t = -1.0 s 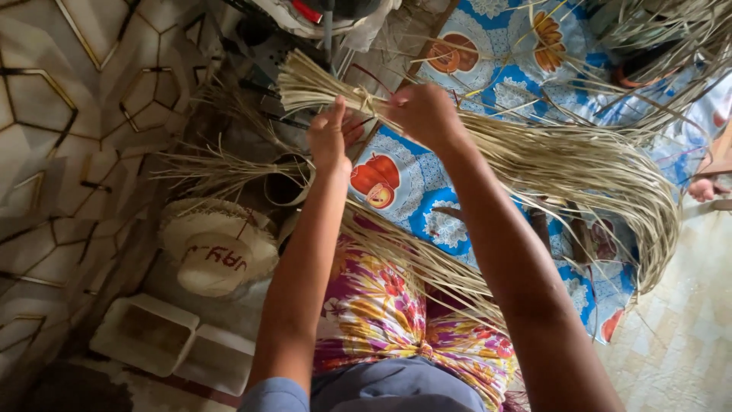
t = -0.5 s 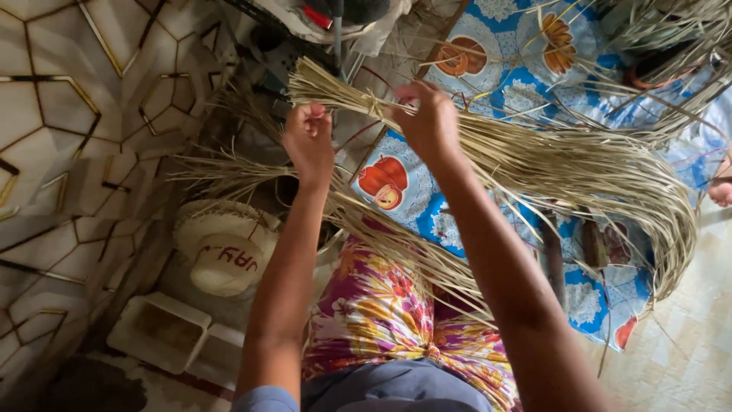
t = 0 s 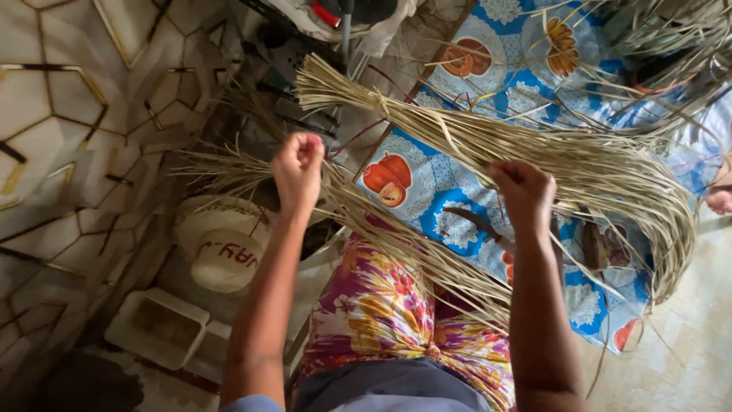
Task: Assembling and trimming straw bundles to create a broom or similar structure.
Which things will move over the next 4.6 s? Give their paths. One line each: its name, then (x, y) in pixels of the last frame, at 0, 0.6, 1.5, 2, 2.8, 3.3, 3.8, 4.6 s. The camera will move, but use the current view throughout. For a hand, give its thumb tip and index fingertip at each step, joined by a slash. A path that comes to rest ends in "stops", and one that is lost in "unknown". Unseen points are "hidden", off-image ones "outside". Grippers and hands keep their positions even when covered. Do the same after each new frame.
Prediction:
tied straw bundle: (528, 153) (528, 153) (560, 163) (563, 160) (585, 168) (556, 162) (573, 159) (573, 159)
left hand: (321, 146)/(320, 145) (410, 124)/(416, 105) (423, 115)/(433, 102) (461, 115)/(470, 102) (495, 161)/(520, 128) (467, 267)/(475, 257) (491, 325)/(501, 319) (438, 314)/(435, 318)
right hand: (493, 172)/(497, 169) (491, 165)/(491, 158) (507, 175)/(502, 170) (652, 217)/(642, 200) (698, 211)/(701, 211) (637, 191)/(639, 207) outside (651, 371)/(635, 377)

